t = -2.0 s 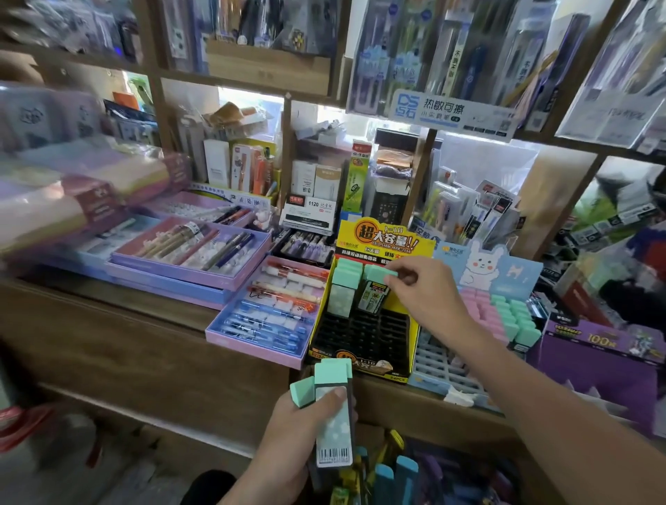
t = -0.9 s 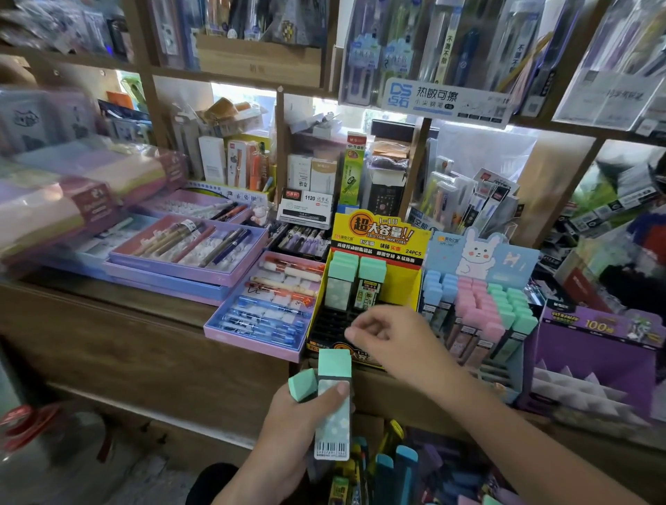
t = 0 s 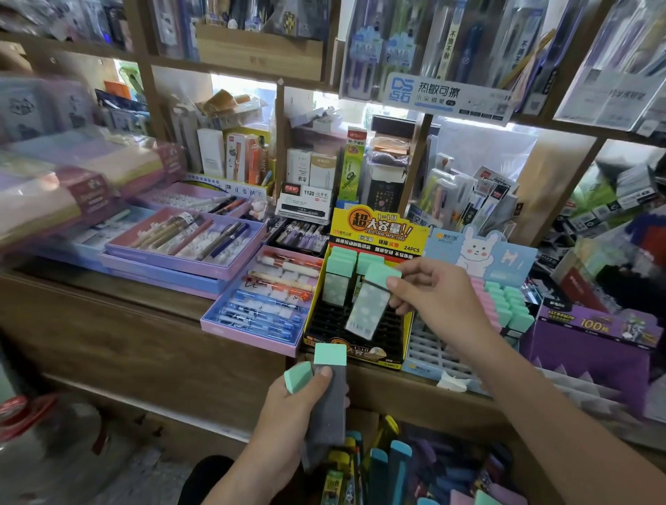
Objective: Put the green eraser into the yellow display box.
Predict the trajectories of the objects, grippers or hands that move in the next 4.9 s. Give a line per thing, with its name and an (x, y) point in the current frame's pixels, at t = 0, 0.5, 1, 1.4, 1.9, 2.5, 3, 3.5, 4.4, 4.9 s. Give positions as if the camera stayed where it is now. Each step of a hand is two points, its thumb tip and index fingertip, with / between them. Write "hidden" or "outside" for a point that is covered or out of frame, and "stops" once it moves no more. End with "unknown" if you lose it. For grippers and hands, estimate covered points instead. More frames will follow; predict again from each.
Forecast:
green-capped dotted eraser case: (370, 302) (339, 277) (335, 280) (334, 284) (335, 286) (335, 287) (335, 287) (335, 287) hidden hidden
green-capped dotted eraser case: (329, 396) (328, 395) (328, 395) (328, 396) (327, 396) (332, 384) (334, 392) (341, 352) (334, 288) (330, 294)
green-capped dotted eraser case: (300, 383) (299, 383) (299, 382) (298, 383) (298, 383) (300, 380) (309, 392) (308, 391) (309, 419) (303, 417)
left hand: (332, 371)/(332, 366) (329, 369)/(330, 367) (329, 370)/(327, 368) (330, 370)/(329, 369) (330, 369)/(332, 367) (322, 357)/(346, 367) (361, 392)/(353, 376) (348, 371)/(348, 380) (314, 359)/(327, 378) (296, 350)/(326, 376)
right hand: (391, 282)/(393, 274) (357, 264)/(356, 258) (350, 265)/(347, 258) (354, 271)/(350, 260) (353, 284)/(348, 276) (352, 345)/(345, 337) (357, 337)/(348, 334) (359, 318)/(357, 312) (345, 271)/(343, 261) (341, 278)/(340, 271)

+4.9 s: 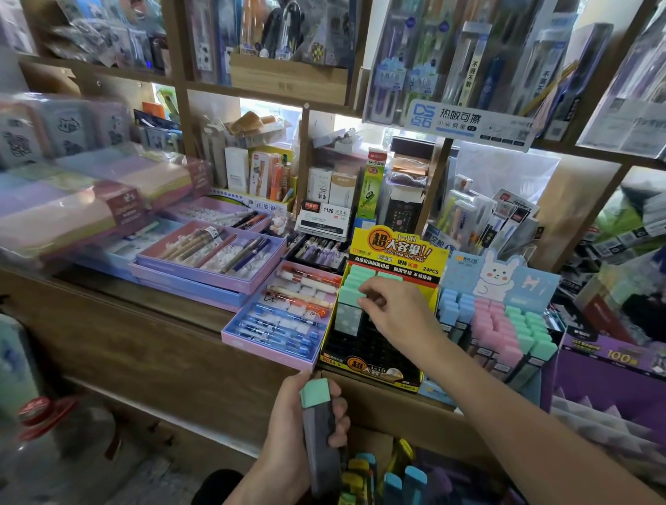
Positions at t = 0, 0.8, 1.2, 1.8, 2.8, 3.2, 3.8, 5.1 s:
green-capped dotted eraser case: (319, 435) (329, 433) (356, 413) (386, 308) (350, 317) stops
slim green eraser case: hidden hidden (339, 459) (339, 459) (339, 459) (339, 459) (323, 453) (392, 467)
left hand: (315, 367)/(343, 395) (330, 390)/(360, 387) (353, 379)/(366, 378) (386, 287)/(388, 277) (342, 304)/(343, 294) (336, 314)/(332, 303) (302, 437)/(306, 416) (363, 464)/(367, 439)
right hand: (360, 296)/(359, 289) (453, 472)/(442, 454) (467, 490)/(459, 480) (472, 489)/(466, 482) (471, 489)/(464, 480) (468, 476)/(460, 463) (325, 465)/(327, 436) (381, 457)/(380, 444)

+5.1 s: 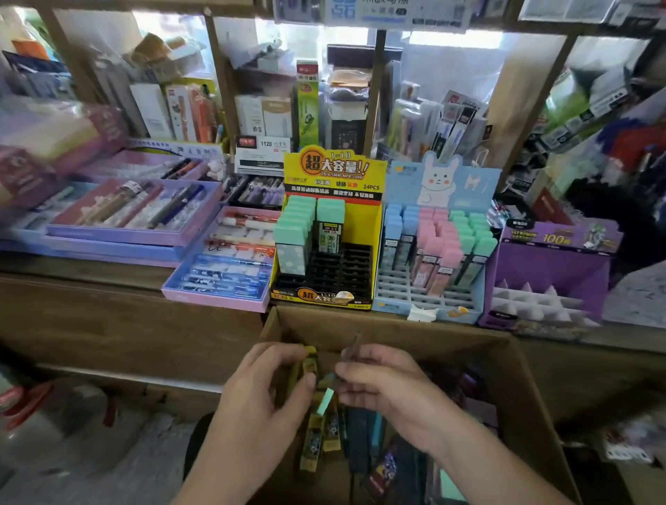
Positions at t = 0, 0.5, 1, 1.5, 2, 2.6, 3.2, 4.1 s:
slim green eraser case: (337, 379) (368, 399) (364, 430) (362, 447) (365, 462) (391, 447) (371, 435) (358, 414)
green-capped dotted eraser case: hidden outside outside outside outside (402, 468) (377, 459) (367, 431)
green-capped dotted eraser case: (468, 435) (468, 435) (463, 450) (462, 458) hidden hidden (400, 454) hidden
green-capped eraser case with printed label: hidden outside outside outside outside outside outside (422, 456)
green-capped eraser case with printed label: hidden (497, 469) (497, 469) (497, 469) (497, 469) (497, 469) outside (392, 455)
left hand: (311, 381)/(312, 360) (353, 396)/(362, 390) (364, 420)/(361, 414) (367, 431)/(357, 435) (373, 444)/(365, 448) (420, 471)/(397, 436) (399, 465)/(388, 426) (392, 446)/(388, 437)
right hand: (334, 373)/(335, 361) (452, 382)/(442, 373) (465, 461)/(444, 424) (458, 482)/(442, 409) outside/(436, 460) (413, 448)/(407, 415) (499, 491)/(469, 467) (428, 418)/(412, 402)

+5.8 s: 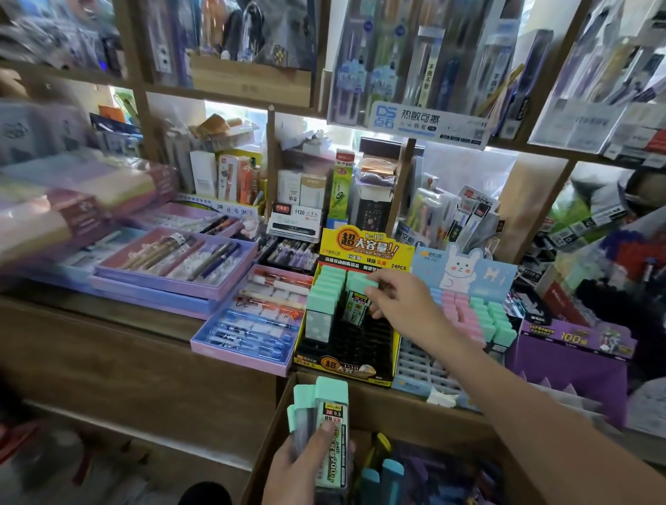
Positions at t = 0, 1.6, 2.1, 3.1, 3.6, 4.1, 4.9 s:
green-capped dotted eraser case: (305, 427) (320, 421) (315, 440) (319, 436) (322, 432) (332, 427) (347, 425)
green-capped dotted eraser case: hidden hidden (295, 425) (295, 424) (296, 422) (301, 430) (312, 438)
green-capped eraser case with printed label: (331, 433) (353, 424) (366, 327) (353, 312) stops
left hand: (335, 426)/(336, 428) (334, 409)/(355, 408) (310, 429)/(336, 440) (323, 430)/(336, 433) (323, 427)/(335, 422) (343, 433)/(345, 427) (358, 445)/(353, 442)
right hand: (371, 290)/(367, 279) (352, 387)/(353, 373) (382, 312)/(385, 296) (367, 302)/(362, 292) (371, 299)/(364, 284) (348, 355)/(341, 358) (362, 376)/(342, 369)

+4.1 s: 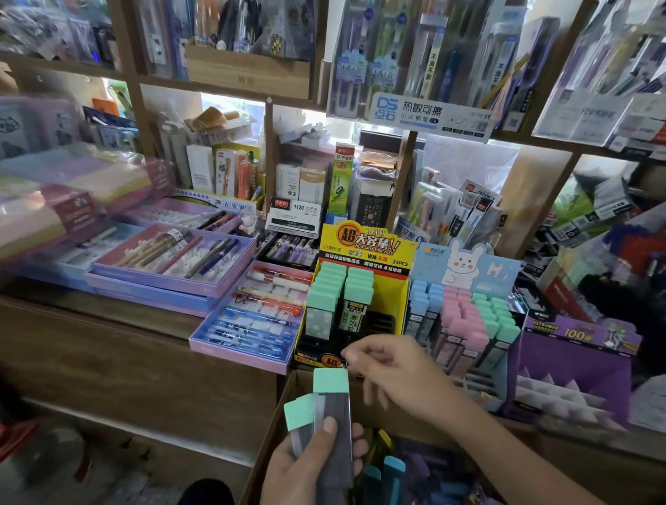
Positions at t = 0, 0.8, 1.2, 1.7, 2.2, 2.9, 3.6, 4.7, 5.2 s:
green-capped dotted eraser case: (333, 427) (348, 424) (347, 424) (382, 312) (326, 314) (318, 319) (319, 323) hidden hidden
green-capped dotted eraser case: (302, 430) (313, 437) (309, 438) (317, 459) (317, 457) (321, 454) (326, 451) (323, 319) (317, 324)
left hand: (345, 433)/(347, 426) (361, 445)/(355, 441) (355, 437)/(351, 424) (311, 419)/(344, 434) (311, 419)/(340, 432) (324, 423)/(340, 427) (338, 420)/(350, 425) (305, 423)/(336, 427) (306, 423)/(338, 427)
right hand: (350, 353)/(342, 357) (363, 374)/(343, 367) (360, 381)/(352, 371) (400, 298)/(397, 284) (343, 303)/(339, 291) (331, 308)/(322, 290) (312, 403)/(326, 410) (336, 306)/(336, 294) (324, 309)/(326, 296)

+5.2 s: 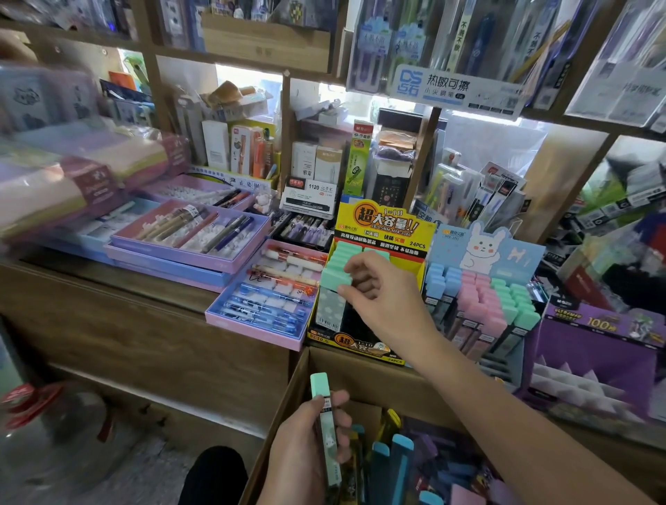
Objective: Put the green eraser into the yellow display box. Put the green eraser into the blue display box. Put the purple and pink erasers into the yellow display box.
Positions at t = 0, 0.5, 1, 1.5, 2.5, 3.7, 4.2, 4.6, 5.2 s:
slim green eraser case: (327, 429) (328, 430) (330, 430) (370, 419) (531, 327) (522, 341) stops
left hand: (318, 398)/(350, 403) (321, 396)/(353, 404) (332, 398)/(357, 404) (390, 396)/(400, 398) (553, 316)/(543, 310) (533, 323)/(540, 319) (536, 348)/(545, 344) outside/(450, 470) outside/(458, 496)
right hand: (340, 288)/(342, 274) (341, 291)/(338, 281) (385, 342)/(378, 335) (449, 484)/(451, 485) (461, 482)/(459, 471) (464, 480)/(462, 469) (485, 458)/(472, 450) outside/(503, 494) outside/(478, 473)

